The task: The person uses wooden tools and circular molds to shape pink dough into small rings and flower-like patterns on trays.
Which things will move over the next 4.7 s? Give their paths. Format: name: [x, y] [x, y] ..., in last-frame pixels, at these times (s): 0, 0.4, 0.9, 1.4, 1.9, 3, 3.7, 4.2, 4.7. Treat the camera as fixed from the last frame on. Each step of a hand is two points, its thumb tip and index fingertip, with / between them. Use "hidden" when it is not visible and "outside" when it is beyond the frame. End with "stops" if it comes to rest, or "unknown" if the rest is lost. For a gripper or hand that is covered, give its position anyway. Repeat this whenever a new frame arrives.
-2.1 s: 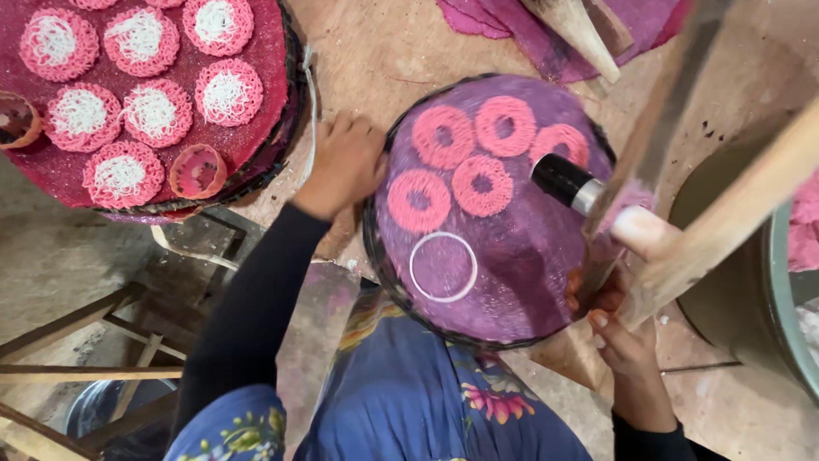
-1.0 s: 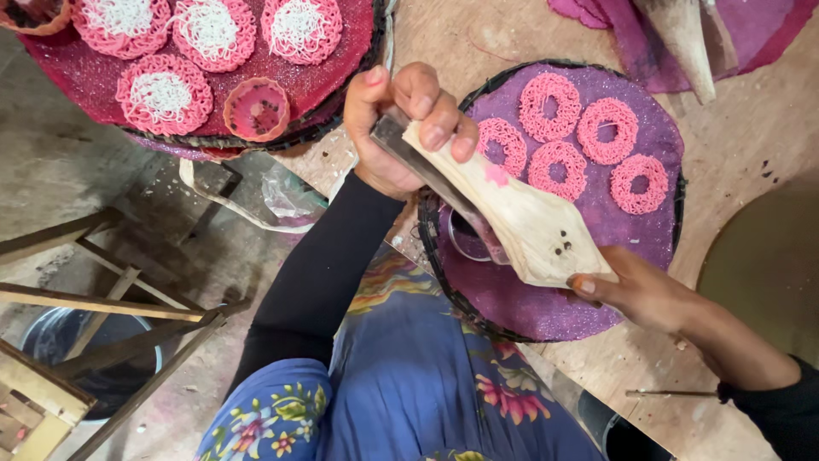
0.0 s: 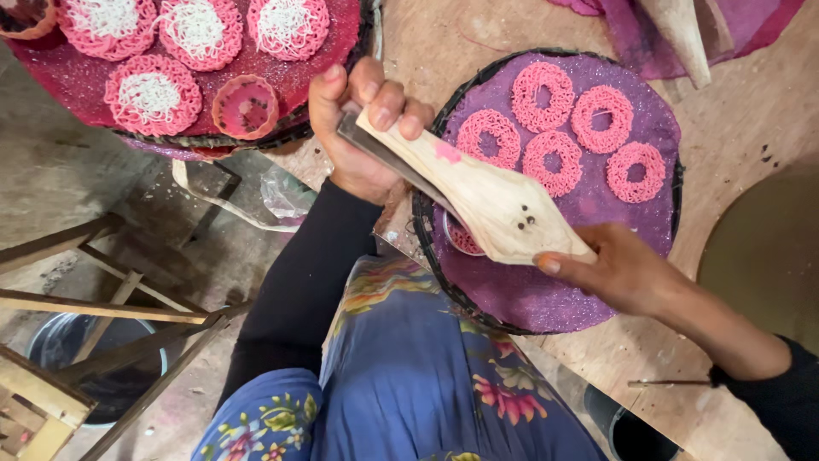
pale wooden press plunger: [507, 215] [568, 212] [531, 186] [490, 170] [523, 154] [797, 269] [647, 203] [578, 186] [600, 191]
dark wooden press handle with metal barrel: [448, 205] [509, 211] [397, 129] [356, 125] [415, 118] [688, 246] [585, 199] [525, 182] [544, 186]
white ring mold: [471, 227] [471, 227] [471, 227] [497, 241] [528, 231] [504, 198] stops
left hand: [332, 74]/[363, 106] [370, 52]/[460, 31] [532, 213]/[536, 153] [502, 211]/[492, 145] [528, 200]/[525, 145] [433, 120]/[428, 105] outside/[609, 42] [455, 15]/[468, 71] [475, 48]/[482, 91]
right hand: [537, 266]/[551, 262] [600, 264]/[613, 286] [572, 255]/[547, 226] [491, 256]/[516, 210] [533, 257]/[582, 209] [647, 327]/[645, 281] [659, 251]/[613, 246] [592, 221]/[600, 253] [612, 228]/[644, 264]

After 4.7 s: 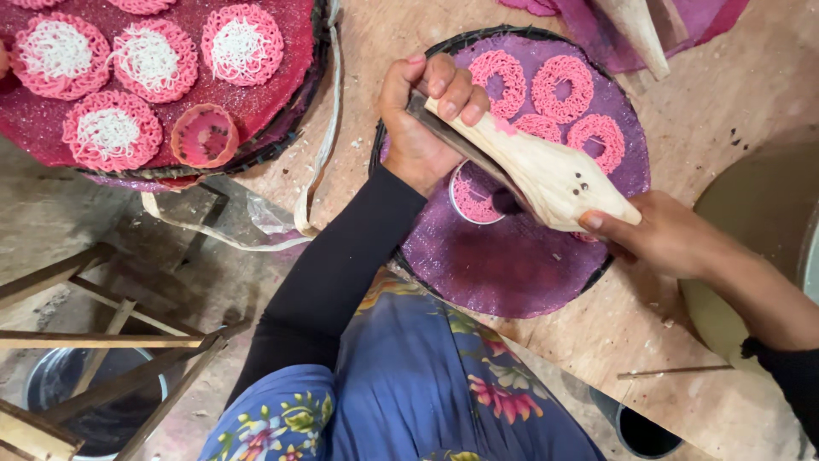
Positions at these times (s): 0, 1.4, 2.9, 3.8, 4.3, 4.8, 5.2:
pale wooden press plunger: [561, 183] [469, 125] [748, 350] outside [791, 390] [815, 366] [809, 299]
dark wooden press handle with metal barrel: [505, 183] [330, 80] [612, 291] [543, 292] [535, 298] stops
left hand: [416, 54]/[429, 96] [502, 168]/[498, 126] [635, 281]/[671, 252] [572, 270]/[608, 253] [566, 277]/[601, 256] [562, 281]/[603, 250] [564, 281]/[615, 246]
right hand: [581, 218]/[618, 250] [519, 222]/[522, 179] outside outside outside outside outside

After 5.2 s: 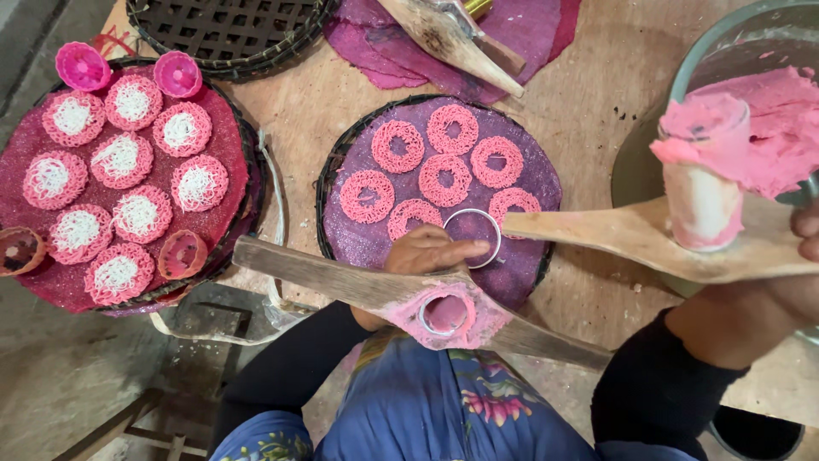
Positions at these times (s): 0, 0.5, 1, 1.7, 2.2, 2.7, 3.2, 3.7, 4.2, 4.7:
pale wooden press plunger: [706, 237] [567, 202] [471, 176] [472, 189] [468, 200] [470, 200] [468, 205] [473, 202] [477, 207] [484, 207]
dark wooden press handle with metal barrel: [445, 314] [423, 276] [334, 196] [346, 201] [342, 201] [340, 199] [337, 202] [340, 199] [346, 204] [351, 200]
left hand: [465, 291]/[482, 248] [501, 273]/[489, 232] [409, 210]/[378, 189] [418, 215]/[389, 198] [408, 219]/[384, 203] [409, 218]/[383, 204] [407, 220]/[379, 204] [408, 221]/[383, 204] [414, 228]/[390, 208] [418, 220]/[393, 202]
right hand: outside/[797, 242] [713, 175]/[683, 195] [587, 252]/[585, 235] [588, 226]/[561, 205] [597, 230]/[570, 211] [582, 237]/[561, 223] [583, 237]/[562, 226] [586, 241]/[561, 222] [547, 243]/[542, 231] [555, 274]/[569, 210]

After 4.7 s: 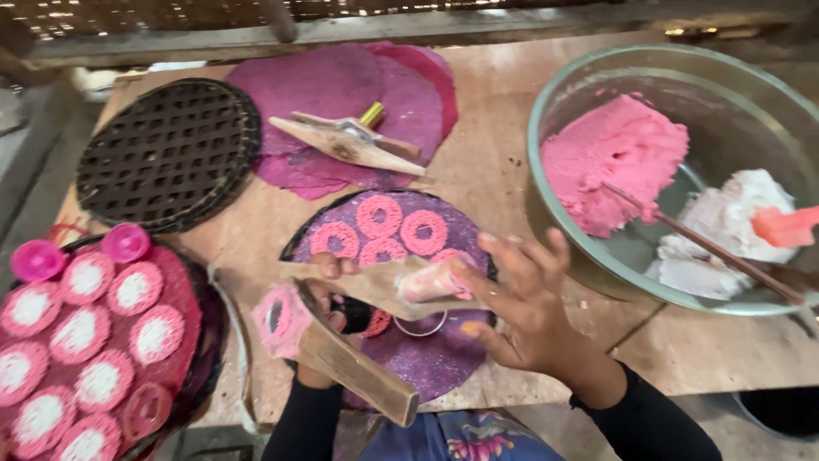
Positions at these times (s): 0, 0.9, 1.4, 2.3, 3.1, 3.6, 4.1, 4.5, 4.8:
pale wooden press plunger: [403, 287] [306, 277] [324, 251] [315, 221] [293, 247] [416, 308] [532, 266] [504, 303] [464, 348]
dark wooden press handle with metal barrel: [284, 318] [282, 403] [319, 370] [405, 283] [361, 267] [237, 272] [330, 312] [414, 363] [432, 375]
long brown wooden dough spatula: [717, 254] [752, 146] [672, 166] [522, 341] [464, 348] [555, 291] stops
small lump of pink dough: hidden hidden hidden [435, 235] [409, 264] [235, 263] [329, 310] hidden hidden
left hand: [348, 316]/[324, 307] [256, 324]/[228, 304] [309, 310]/[284, 282] [402, 235]/[377, 224] [398, 256]/[361, 233] [270, 291]/[293, 253] [364, 297]/[347, 279] [434, 382]/[415, 341] [446, 396]/[434, 362]
right hand: [469, 327]/[458, 271] [679, 121]/[676, 125] [604, 164]/[604, 166] [492, 302]/[464, 263] [508, 339]/[503, 326] [511, 273]/[476, 285] [548, 287]/[506, 229] [489, 404]/[500, 280] [464, 439]/[476, 312]

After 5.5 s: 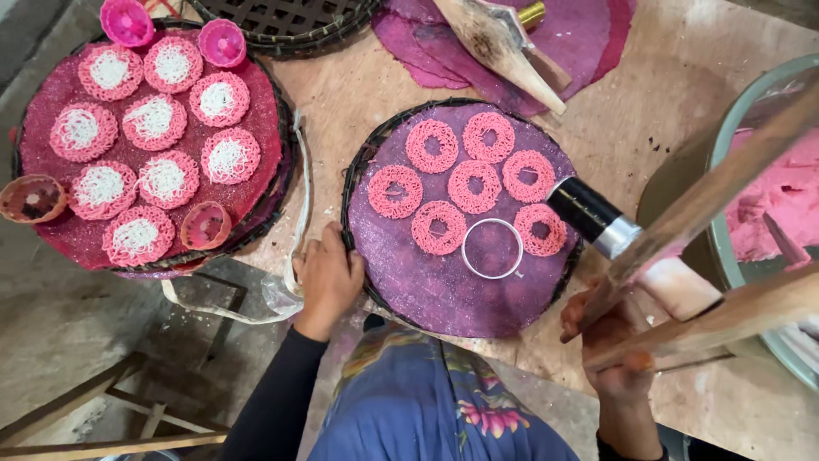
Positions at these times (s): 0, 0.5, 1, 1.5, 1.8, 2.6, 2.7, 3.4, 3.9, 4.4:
pale wooden press plunger: [736, 314] [741, 295] [545, 254] [487, 232] [474, 241] [472, 231] [461, 233] [498, 220] [344, 222] [310, 228]
dark wooden press handle with metal barrel: [653, 243] [641, 265] [477, 240] [445, 245] [432, 250] [426, 232] [415, 235] [448, 230] [200, 253] [196, 266]
white ring mold: [493, 248] [493, 248] [493, 248] [493, 248] [493, 248] [493, 248] [493, 248] [493, 248] [431, 264] [403, 305]
round woven tray with purple cloth: [463, 218] [453, 214] [439, 211] stops
left hand: [355, 254]/[338, 227] [343, 211]/[332, 180] [357, 91]/[427, 63] [327, 140]/[364, 157] [326, 146]/[353, 172] [332, 142]/[351, 170] [317, 142]/[339, 170] [466, 271]/[474, 214] [376, 250]/[359, 218] [350, 252]/[333, 222]
right hand: [651, 362]/[590, 279] [651, 363]/[597, 299] [571, 321]/[541, 306] [532, 262]/[521, 277] [514, 276]/[522, 289] [504, 271]/[536, 279] [492, 272]/[517, 275] [566, 263]/[544, 290] [439, 294]/[445, 231] [426, 339]/[393, 263]

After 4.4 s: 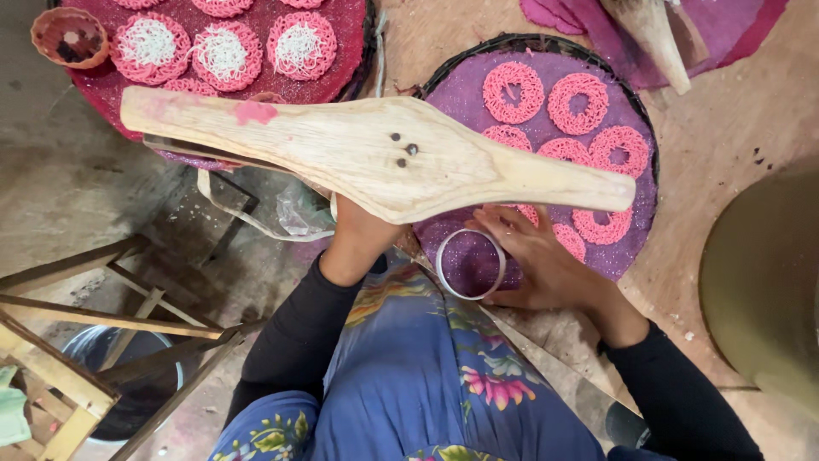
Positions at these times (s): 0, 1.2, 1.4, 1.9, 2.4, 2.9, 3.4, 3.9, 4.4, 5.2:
pale wooden press plunger: [390, 154] [504, 246] [488, 248] [505, 245] [470, 236] [526, 246] [555, 227] [507, 243] [680, 232] outside
dark wooden press handle with metal barrel: [262, 164] [457, 253] [438, 254] [449, 245] [405, 230] [460, 232] [497, 205] [391, 216] [573, 263] [585, 373]
white ring mold: [470, 264] [453, 254] stops
left hand: [426, 191]/[417, 154] [305, 112]/[361, 176] [307, 124]/[344, 181] [349, 144]/[367, 178] [283, 126]/[319, 168] [462, 218]/[471, 202] [456, 230]/[465, 220] [534, 257]/[552, 198] [571, 236]/[584, 205] [655, 390]/[684, 383]
right hand: [482, 304]/[470, 217] [543, 280]/[558, 301] [523, 282]/[542, 298] [535, 278]/[578, 299] [506, 273]/[520, 258] [548, 285]/[545, 260] [564, 272]/[558, 252] [541, 294]/[541, 260] [745, 88]/[793, 19] [686, 260]/[730, 234]

